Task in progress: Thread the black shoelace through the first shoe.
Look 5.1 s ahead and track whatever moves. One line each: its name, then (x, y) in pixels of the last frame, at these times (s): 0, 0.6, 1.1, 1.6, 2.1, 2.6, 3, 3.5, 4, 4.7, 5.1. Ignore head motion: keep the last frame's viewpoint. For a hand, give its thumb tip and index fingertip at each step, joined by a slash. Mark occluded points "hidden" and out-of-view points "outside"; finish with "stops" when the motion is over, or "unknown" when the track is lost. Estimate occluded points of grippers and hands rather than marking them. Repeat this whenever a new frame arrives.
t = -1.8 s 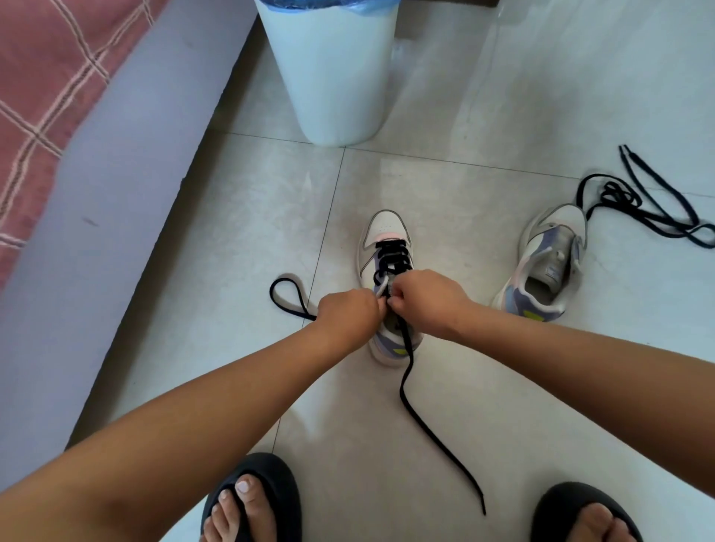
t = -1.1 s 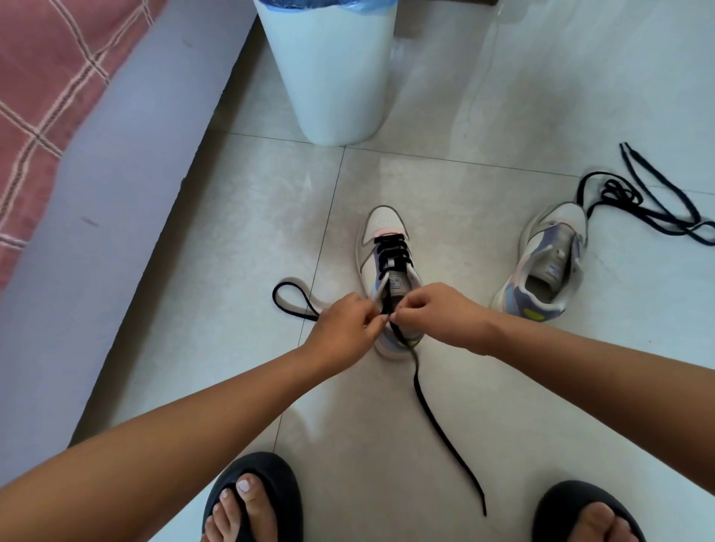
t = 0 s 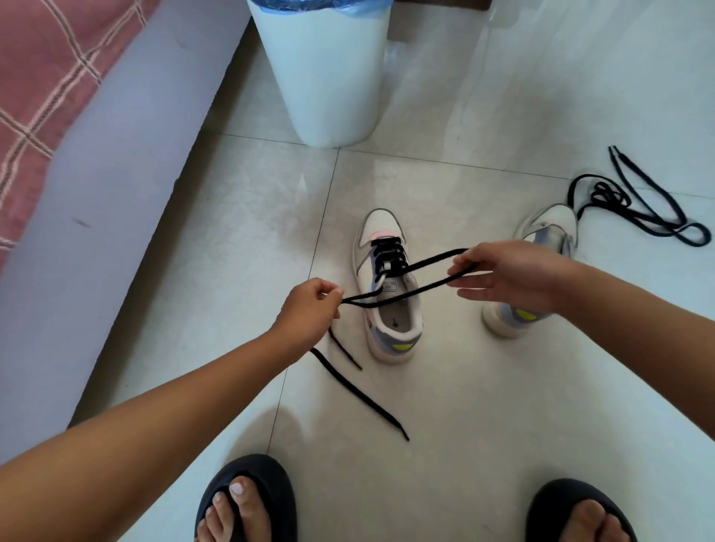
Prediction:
white and lavender sneaker: (387, 286) (381, 294) (386, 295) (346, 283) stops
black shoelace: (389, 279) (393, 278) (402, 281) (357, 264) (351, 263) (356, 256) (362, 264) (353, 256) (356, 259) (360, 272) (359, 269)
left hand: (339, 286)/(340, 294) (326, 295)/(327, 298) (353, 306)/(366, 295) (325, 289)/(335, 272) (330, 277)/(333, 266) (343, 263)/(332, 272) (347, 271)/(338, 265) (353, 270)/(348, 263) (350, 273)/(349, 271) (346, 279)/(342, 267) (351, 280)/(348, 280)
right hand: (458, 260)/(452, 265) (520, 243)/(540, 267) (542, 276)/(569, 289) (574, 241)/(564, 233) (650, 219)/(646, 217) (681, 190)/(690, 181) (510, 237)/(515, 238) (367, 268)/(381, 254) (363, 271)/(365, 263) (455, 237)/(448, 231) (482, 222)/(474, 209)

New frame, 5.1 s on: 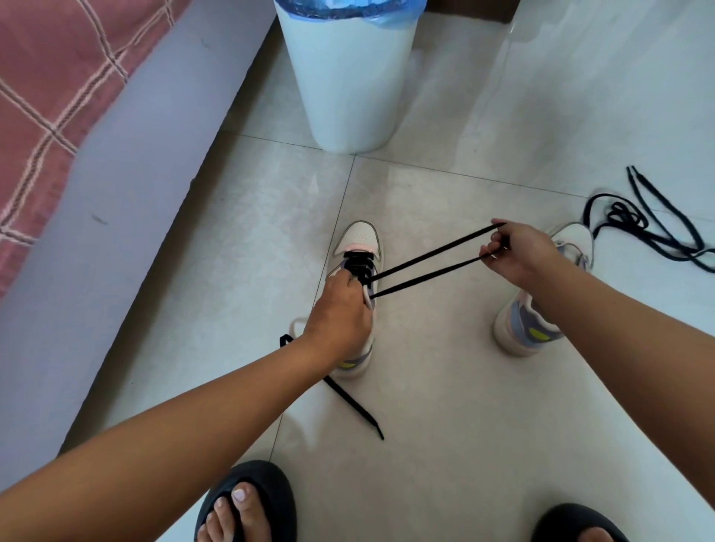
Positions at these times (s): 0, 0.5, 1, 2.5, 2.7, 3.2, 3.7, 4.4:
white and lavender sneaker: (357, 296) (356, 301) (377, 296) (382, 298) (381, 299) (381, 299) (383, 298) (382, 306)
black shoelace: (370, 277) (365, 279) (381, 279) (387, 279) (386, 279) (388, 279) (395, 275) (389, 290)
left hand: (364, 290)/(360, 289) (350, 295)/(359, 284) (344, 312)/(335, 326) (373, 298)/(356, 301) (368, 296)/(356, 307) (377, 297)/(363, 288) (377, 303)/(376, 311) (368, 286)/(370, 294)
right hand: (497, 237)/(491, 224) (462, 269)/(475, 257) (386, 298)/(412, 292) (425, 257)/(429, 271) (431, 257)/(431, 267) (433, 251)/(444, 268) (435, 252)/(439, 264) (422, 275)/(427, 293)

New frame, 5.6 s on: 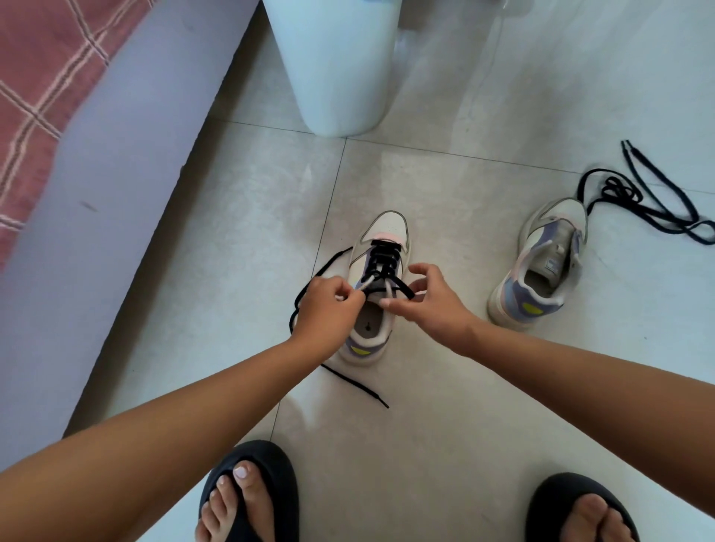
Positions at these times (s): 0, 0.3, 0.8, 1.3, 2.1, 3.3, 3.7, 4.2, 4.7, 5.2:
white and lavender sneaker: (375, 289) (378, 287) (377, 283) (378, 284) (382, 286) (369, 308) (370, 291) (377, 284) (376, 284) (369, 280)
black shoelace: (381, 276) (379, 284) (372, 293) (377, 291) (393, 285) (370, 308) (377, 294) (387, 276) (387, 281) (374, 271)
left hand: (355, 292)/(352, 303) (340, 299)/(341, 306) (313, 333)/(288, 341) (354, 294)/(339, 304) (392, 309)/(374, 324) (351, 266)/(359, 260) (356, 249)/(361, 247) (368, 251)/(365, 256) (378, 255)/(370, 250) (356, 250)/(358, 253)
right hand: (381, 302)/(405, 272) (392, 295)/(407, 283) (398, 291)/(396, 277) (395, 291)/(402, 278) (405, 291)/(410, 290) (377, 274)/(372, 262) (389, 248)/(387, 245) (402, 252)/(400, 265) (392, 258)/(398, 272) (397, 257)/(391, 269)

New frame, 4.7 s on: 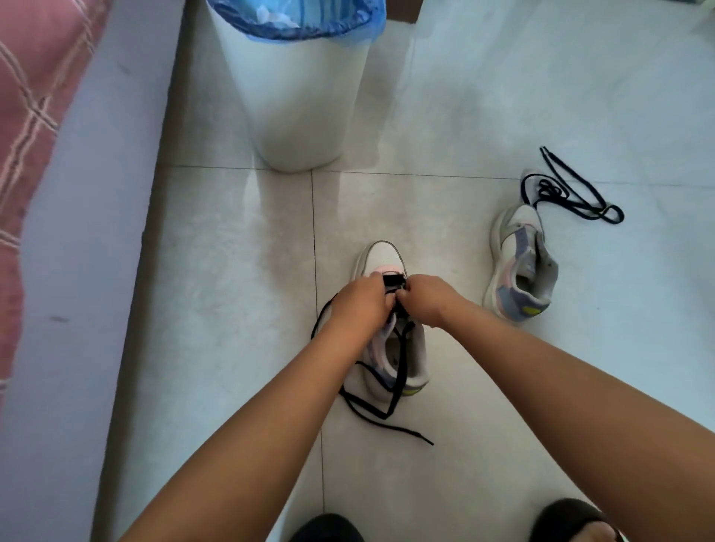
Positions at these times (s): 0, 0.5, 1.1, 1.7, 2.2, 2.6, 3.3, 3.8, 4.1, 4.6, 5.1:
left hand: (388, 290)/(375, 285) (371, 291)/(368, 292) (379, 292)/(378, 298) (382, 309)/(373, 300) (377, 296)/(377, 310) (374, 296)/(380, 307) (368, 284)/(359, 294) (384, 312)/(378, 305) (388, 310)/(382, 314) (391, 304)/(378, 313) (377, 300)/(377, 322)
right hand: (401, 290)/(409, 302) (407, 288)/(408, 302) (406, 292)/(408, 292) (399, 298)/(400, 309) (409, 294)/(413, 310) (412, 299)/(406, 304) (416, 294)/(422, 310) (403, 308)/(413, 322) (406, 306)/(413, 321) (398, 304)/(412, 313) (401, 298)/(403, 313)

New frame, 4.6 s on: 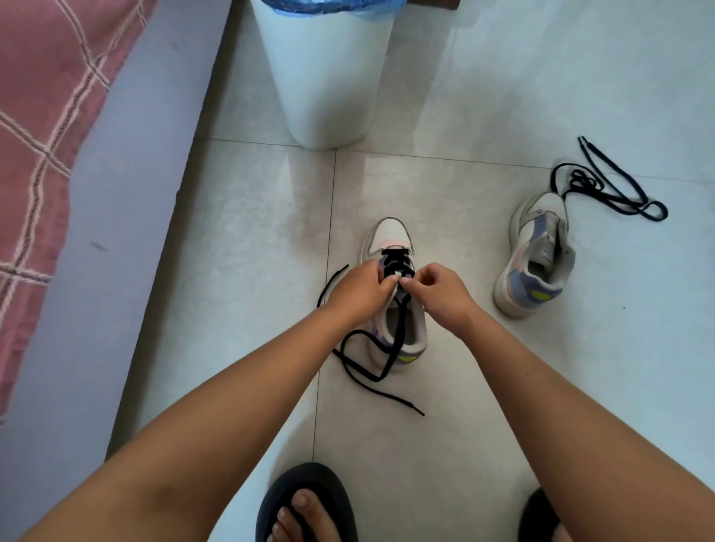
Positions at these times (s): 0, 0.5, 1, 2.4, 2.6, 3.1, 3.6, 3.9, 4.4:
white and lavender sneaker: (394, 294) (389, 295) (390, 293) (391, 289) (393, 283) stops
black shoelace: (401, 289) (396, 281) (396, 282) (404, 287) (405, 286) (403, 278) (429, 244) (448, 210) (404, 234)
left hand: (393, 274)/(381, 282) (380, 268)/(379, 289) (373, 272)/(380, 285) (416, 278)/(382, 265) (439, 282)/(389, 259) (430, 295)/(388, 240) (427, 286)/(413, 254) (420, 270)/(423, 262) (410, 226)/(410, 230)
right hand: (401, 275)/(414, 285) (404, 270)/(405, 284) (414, 281)/(412, 284) (410, 296)/(399, 303) (411, 312)/(398, 328) (416, 320)/(395, 339) (432, 230)/(422, 258) (463, 186)/(460, 193) (414, 262)/(417, 263)

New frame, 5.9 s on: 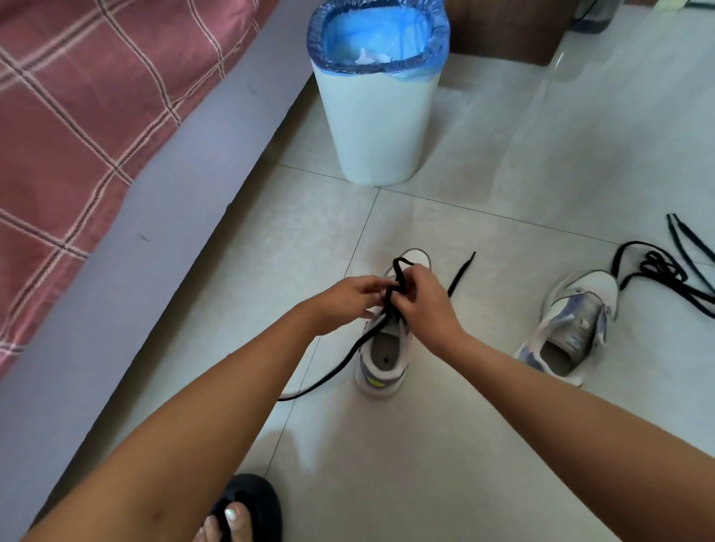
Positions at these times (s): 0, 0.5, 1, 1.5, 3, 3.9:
black shoelace: (393, 297) (396, 301) (396, 298) (402, 299) (407, 300) (410, 301)
left hand: (384, 297)/(399, 290) (336, 236)/(330, 249) (350, 247)/(355, 276) (403, 289)/(396, 303) (388, 264)/(395, 277) (386, 288)/(411, 283)
right hand: (393, 292)/(399, 287) (406, 299)/(411, 296) (407, 291)/(402, 288) (412, 295)/(398, 286) (413, 289)/(408, 299) (409, 324)/(409, 310)

